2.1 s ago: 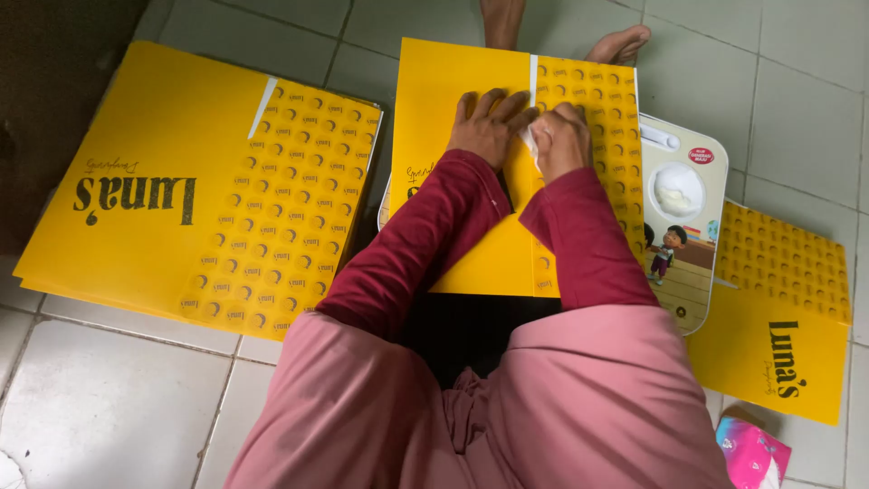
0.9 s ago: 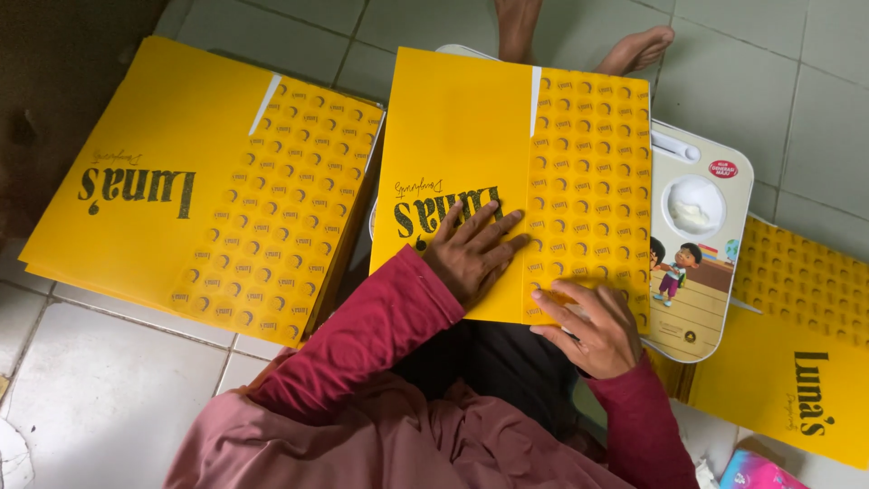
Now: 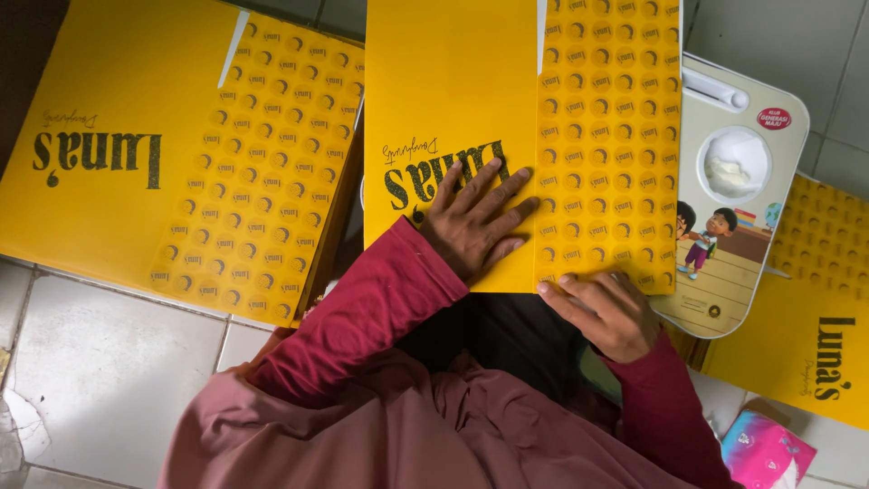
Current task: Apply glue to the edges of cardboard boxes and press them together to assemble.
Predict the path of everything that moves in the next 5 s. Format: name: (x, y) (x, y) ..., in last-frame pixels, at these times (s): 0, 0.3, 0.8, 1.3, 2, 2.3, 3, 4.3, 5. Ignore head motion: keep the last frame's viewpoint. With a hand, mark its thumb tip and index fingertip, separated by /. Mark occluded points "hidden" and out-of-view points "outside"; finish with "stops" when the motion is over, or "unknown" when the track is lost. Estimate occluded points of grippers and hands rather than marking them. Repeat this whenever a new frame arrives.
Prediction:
yellow Luna's cardboard box: (524, 139) (501, 171) (506, 168) (506, 172) (503, 175) (506, 178) (512, 172) (499, 166) (499, 166)
crumpled white tissue: hidden (677, 167) (684, 68) (690, 69) (683, 75) (682, 73) (602, 104) (546, 160) (546, 222)
left hand: (524, 246)/(535, 201) (500, 272)/(517, 231) (505, 253)/(513, 198) (509, 253)/(515, 195) (500, 247)/(509, 196) (532, 149)/(556, 125) (533, 120)/(549, 102) (531, 110)/(556, 90) (520, 116)/(553, 88)
right hand: (560, 291)/(539, 290) (645, 156)/(657, 118) (650, 55)/(659, 32) (647, 55)/(681, 54) (649, 61)/(678, 62) (651, 59)/(680, 59) (622, 91)/(615, 83) (538, 163)/(540, 165) (539, 227)/(543, 231)

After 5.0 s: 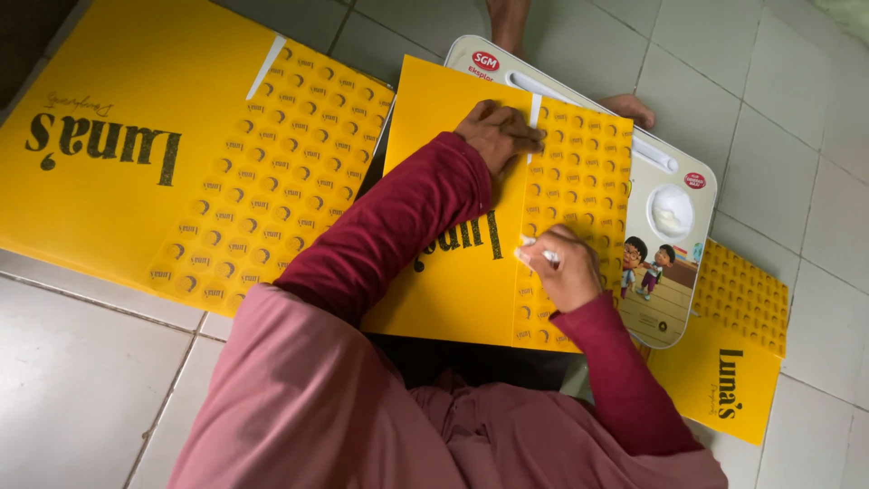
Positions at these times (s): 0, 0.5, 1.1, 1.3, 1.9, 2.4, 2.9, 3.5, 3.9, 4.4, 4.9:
crumpled white tissue: (536, 253) (539, 187) (535, 211) (530, 260) (539, 149) (527, 250) (538, 150) (530, 212) (538, 155) (530, 220) (529, 182)
left hand: (515, 163)/(543, 144) (514, 161)/(542, 145) (514, 156)/(551, 124) (509, 168)/(551, 120) (517, 153)/(550, 109) (524, 136)/(551, 109) (517, 140)/(546, 108) (513, 146)/(551, 112) (512, 152)/(544, 112) (509, 144)/(547, 111) (505, 159)/(545, 112)
right hand: (529, 257)/(534, 261) (538, 189)/(533, 191) (531, 212)/(535, 217) (522, 262)/(522, 264) (536, 147)/(535, 147) (527, 251)/(521, 252) (531, 145)/(533, 146) (526, 211)/(530, 215) (528, 154)/(533, 155) (527, 222)/(528, 222) (528, 186)/(529, 184)

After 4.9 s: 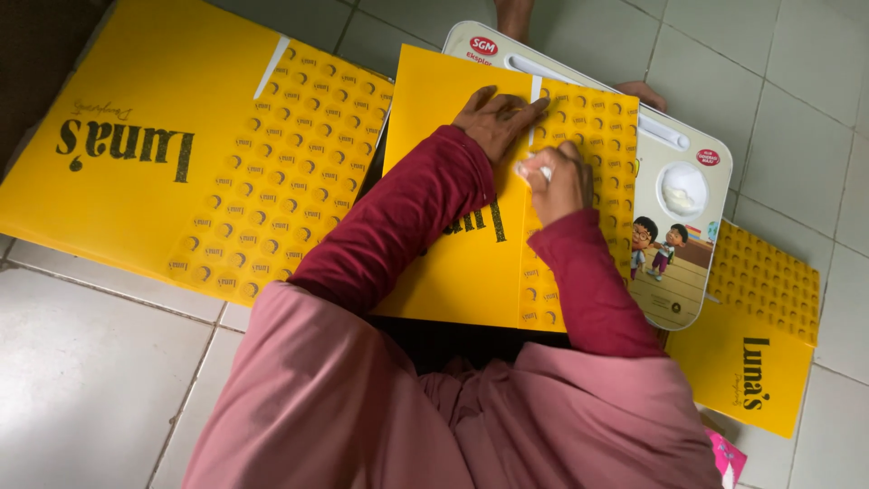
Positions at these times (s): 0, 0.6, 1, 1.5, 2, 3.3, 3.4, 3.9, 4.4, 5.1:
yellow Luna's cardboard box: (508, 190) (508, 190) (508, 190) (508, 190) (508, 190) (508, 190) (508, 190) (509, 189) (506, 186) (226, 78)
crumpled white tissue: (534, 170) (541, 142) (536, 239) (542, 140) (538, 238) (685, 184) (684, 189) (682, 202) stops
left hand: (509, 149)/(547, 99) (513, 146)/(546, 101) (512, 151)/(550, 97) (517, 135)/(546, 98) (518, 135)/(552, 97) (477, 98)/(501, 62) (446, 131)/(458, 94) (386, 262)/(364, 219) (395, 269)/(377, 227) outside
right hand: (533, 174)/(534, 172) (536, 144)/(538, 144) (533, 239)/(537, 241) (537, 144)/(539, 141) (537, 244)/(541, 241) (690, 180)/(681, 185) (710, 185)/(700, 183) (736, 198)/(727, 170) (676, 282)/(671, 284) (316, 285)/(353, 237)

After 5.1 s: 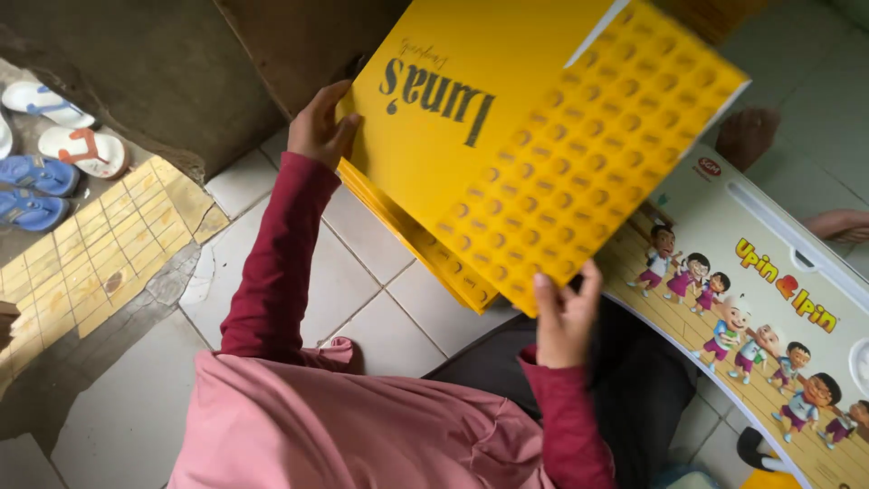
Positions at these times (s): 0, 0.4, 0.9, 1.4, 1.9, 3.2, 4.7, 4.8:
yellow Luna's cardboard box: (536, 115) (474, 176) (477, 174) (477, 174) hidden hidden hidden hidden
bundle of flat yellow Luna's boxes: (434, 244) (434, 244) (434, 244) (434, 244) (457, 195) (440, 187) (494, 147) (489, 150)
left hand: (365, 124)/(355, 89) (364, 154)/(355, 138) (385, 130)/(367, 96) (379, 247)/(370, 231) (438, 252)/(429, 233) (446, 220)/(435, 208) (384, 183)/(364, 143) (382, 181)/(368, 155)
right hand: (542, 275)/(580, 254) (484, 284)/(536, 266) (496, 280)/(535, 263) (472, 301)/(523, 261) (474, 299)/(478, 246) (458, 299)/(472, 239) (585, 179)/(604, 144) (643, 165)/(679, 117)

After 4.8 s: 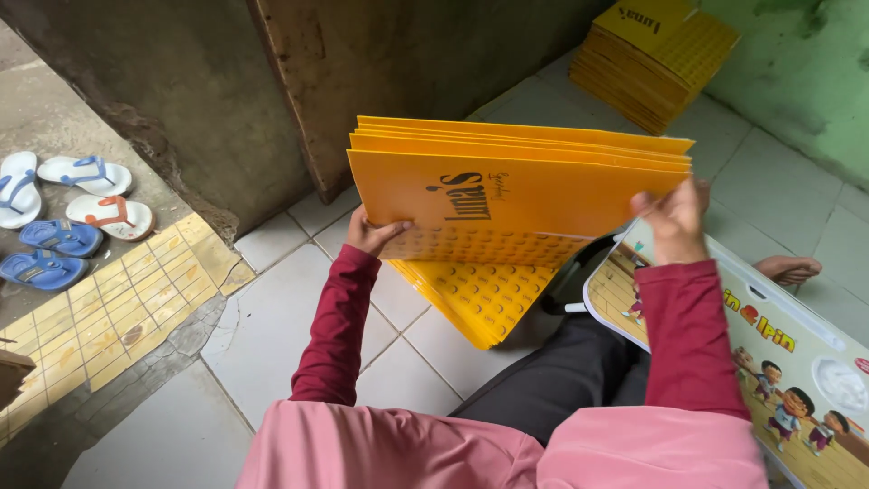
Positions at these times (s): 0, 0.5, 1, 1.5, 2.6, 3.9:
bundle of flat yellow Luna's boxes: (513, 194) (511, 184) (540, 147) (476, 235) (445, 220) (445, 220)
left hand: (414, 226)/(404, 205) (409, 198)/(387, 175) (415, 107)/(406, 91) (426, 195)/(418, 186) (483, 166)/(484, 137) outside
right hand: (631, 202)/(651, 168) (564, 155)/(580, 143) (627, 197)/(645, 187) (523, 264)/(552, 278) (592, 376)/(622, 352) outside

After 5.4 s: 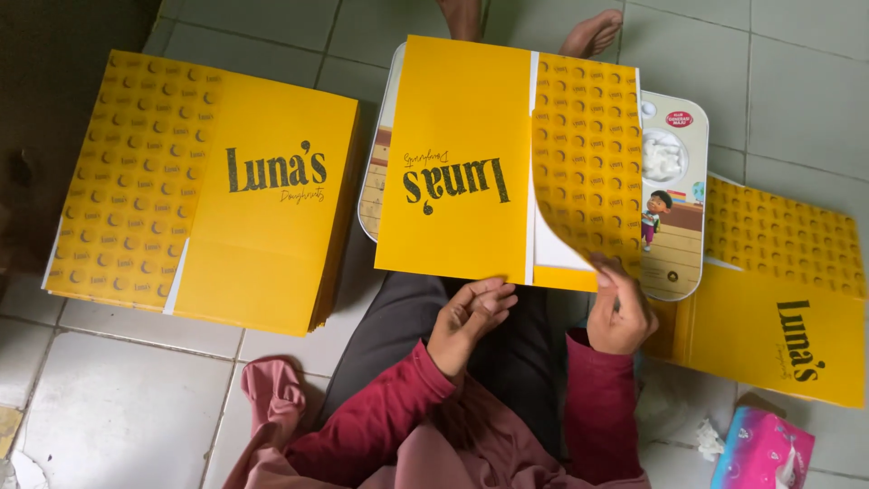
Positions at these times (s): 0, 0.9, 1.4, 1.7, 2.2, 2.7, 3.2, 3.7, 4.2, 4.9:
yellow Luna's cardboard box: (513, 163) (636, 195) (654, 203) (657, 203) (647, 203) (626, 201) (619, 197) (592, 192) (540, 180) (494, 161)
thin glue applicator stick: hidden hidden (653, 403) (669, 386) (659, 368) (634, 349) (643, 348) (610, 378) (654, 341) (554, 250)
left hand: (493, 300)/(501, 281) (503, 241)/(506, 242) (503, 244)/(517, 238) (506, 242)/(519, 236) (503, 243)/(513, 234) (493, 245)/(499, 234) (491, 245)/(493, 236) (479, 244)/(490, 238) (498, 261)/(479, 307) (490, 262)/(476, 294)
right hand: (606, 269)/(599, 264) (661, 414)/(667, 414) (656, 424)/(659, 419) (683, 400)/(682, 396) (680, 377)/(679, 376) (639, 351)/(639, 348) (664, 356)/(662, 355) (623, 373)/(623, 371) (690, 354)/(689, 352) (578, 258)/(571, 257)

